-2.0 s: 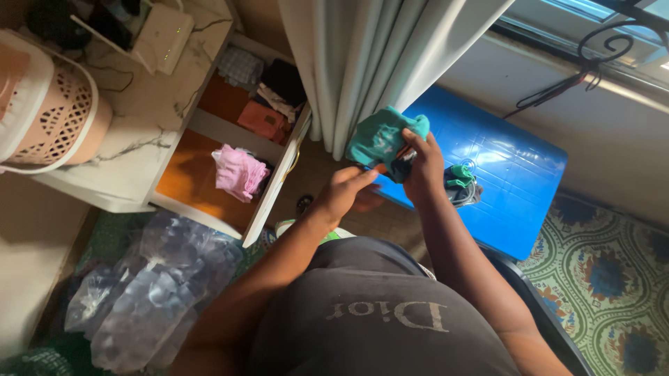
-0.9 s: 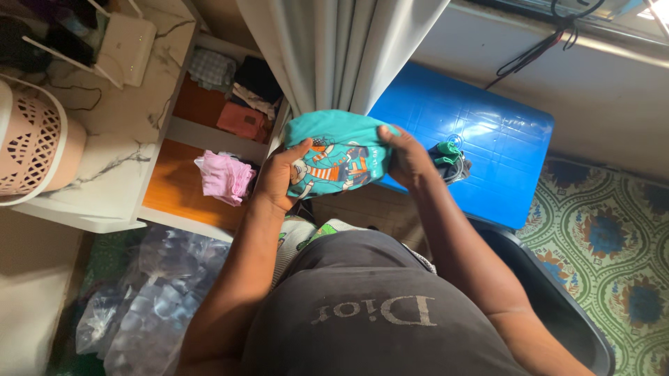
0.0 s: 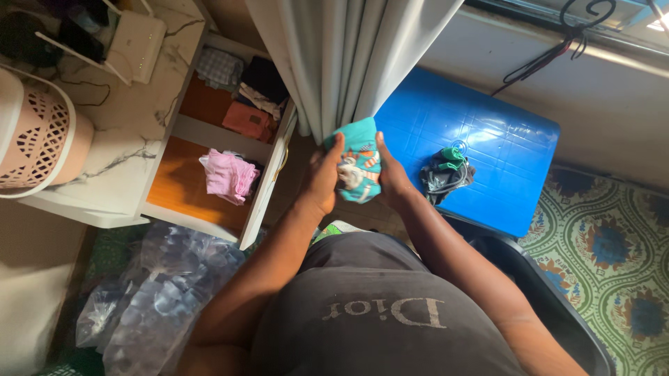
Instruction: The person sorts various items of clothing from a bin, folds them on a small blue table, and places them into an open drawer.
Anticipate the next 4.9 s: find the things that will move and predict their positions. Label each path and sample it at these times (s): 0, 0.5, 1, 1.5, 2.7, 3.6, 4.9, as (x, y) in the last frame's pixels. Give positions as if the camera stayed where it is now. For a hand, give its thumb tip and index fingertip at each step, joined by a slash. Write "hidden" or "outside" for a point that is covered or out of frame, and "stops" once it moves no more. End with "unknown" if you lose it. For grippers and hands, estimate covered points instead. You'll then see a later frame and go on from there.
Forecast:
teal cartoon-print garment: (358, 160) (354, 158) (331, 146) (307, 148) (266, 168) (214, 194) (214, 194)
dark gray leaf-print garment: (444, 179) (444, 179) (444, 179) (444, 179) (444, 179) (444, 179) (556, 200)
navy shorts with green waistband: (451, 158) (451, 158) (451, 158) (451, 158) (451, 158) (451, 158) (433, 182)
left hand: (338, 135)/(352, 141) (311, 134)/(302, 125) (309, 128)/(309, 127) (266, 142)/(281, 139) (272, 174)/(270, 176) (303, 193)/(298, 187) (405, 181)/(398, 178)
right hand: (380, 132)/(345, 144) (367, 165)/(363, 144) (351, 144)/(348, 123) (349, 116)/(340, 126) (278, 159)/(273, 147) (359, 207)/(362, 199) (481, 238)/(472, 221)

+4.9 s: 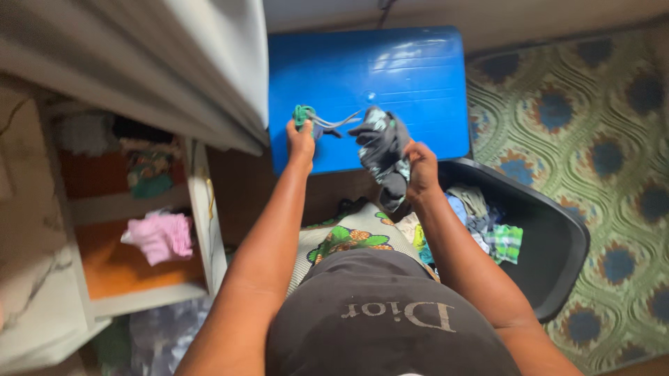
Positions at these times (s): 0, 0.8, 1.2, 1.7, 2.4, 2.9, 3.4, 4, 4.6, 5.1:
dark gray leaf-print garment: (385, 155) (301, 158) (202, 170) (132, 196) (171, 177) (185, 192) (182, 208) (183, 258) (218, 211) (172, 227)
left hand: (304, 118)/(297, 116) (288, 191)/(288, 175) (132, 211)/(155, 179) outside/(5, 177) (141, 213)/(129, 191) (153, 223)/(110, 192) (120, 235)/(89, 215) (84, 272)/(107, 248) (165, 242)/(177, 209) (149, 255)/(150, 205)
right hand: (405, 149)/(389, 131) (300, 123)/(296, 142) (173, 106)/(165, 120) (150, 222)/(137, 193) (202, 159)/(197, 133) (216, 196)/(183, 148) (222, 183)/(221, 151) (225, 256)/(209, 195) (230, 173)/(223, 162) (191, 211)/(205, 175)

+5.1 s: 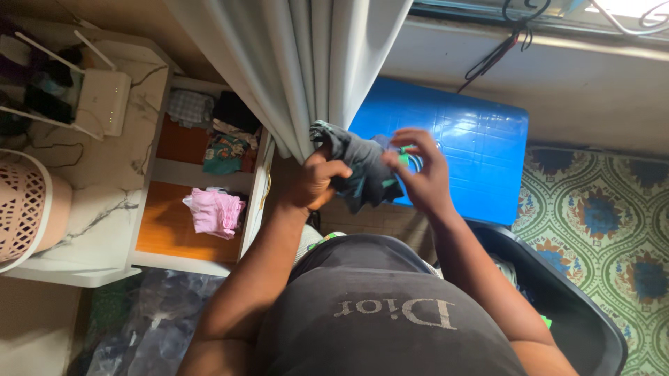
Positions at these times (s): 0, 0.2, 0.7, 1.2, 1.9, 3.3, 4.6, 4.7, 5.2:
dark gray leaf-print garment: (355, 164) (354, 152) (372, 144) (342, 156) (362, 147) (286, 194) (232, 176) (231, 173) (226, 165)
left hand: (346, 170)/(359, 141) (362, 164)/(368, 142) (345, 147)/(364, 166) (341, 142)/(349, 140) (329, 143)/(312, 131) (269, 206)/(264, 187) (223, 172)/(217, 173) (217, 167)/(209, 169) (245, 170)/(228, 167)
right hand: (387, 151)/(399, 135) (365, 176)/(372, 143) (388, 154)/(387, 134) (387, 145)/(392, 134) (380, 162)/(397, 106) (316, 184)/(312, 184) (243, 178)/(245, 178) (248, 176)/(248, 176) (254, 188)/(252, 185)

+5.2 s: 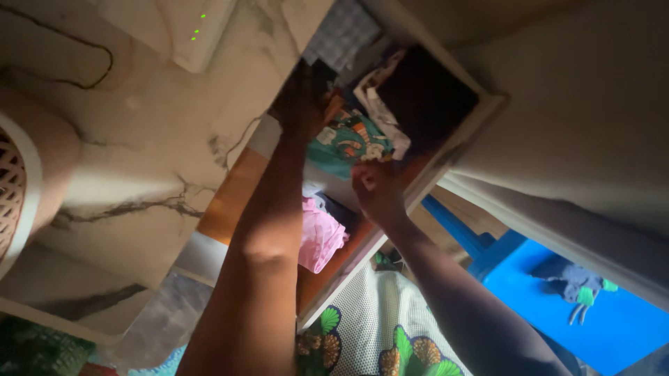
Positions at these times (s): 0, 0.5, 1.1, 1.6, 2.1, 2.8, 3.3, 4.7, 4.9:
dark gray leaf-print garment: (317, 79) (203, 153) stops
navy shorts with green waistband: (575, 282) (575, 282) outside outside outside outside outside (237, 332) (212, 305)
left hand: (336, 93)/(306, 63) (394, 212)/(387, 195) outside unknown
right hand: (355, 175)/(354, 168) (528, 235)/(568, 232) outside outside outside outside outside (260, 327)/(251, 304) (274, 251)/(266, 255)

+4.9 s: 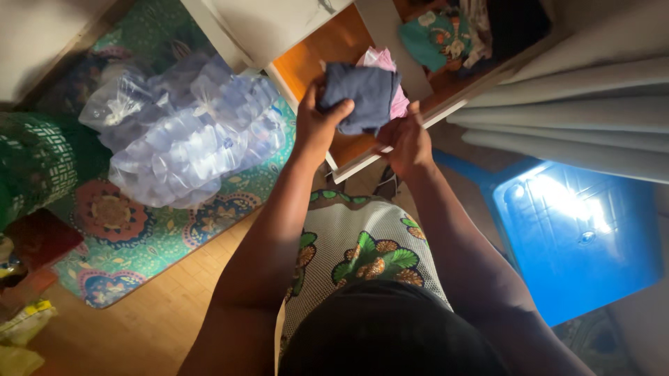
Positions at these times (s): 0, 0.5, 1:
navy shorts with green waistband: (359, 97) (361, 116) (360, 145)
left hand: (351, 104)/(337, 77) (357, 131)/(344, 104) (348, 162)/(366, 109)
right hand: (406, 106)/(379, 112) (380, 121)/(362, 106) (364, 145)/(358, 132)

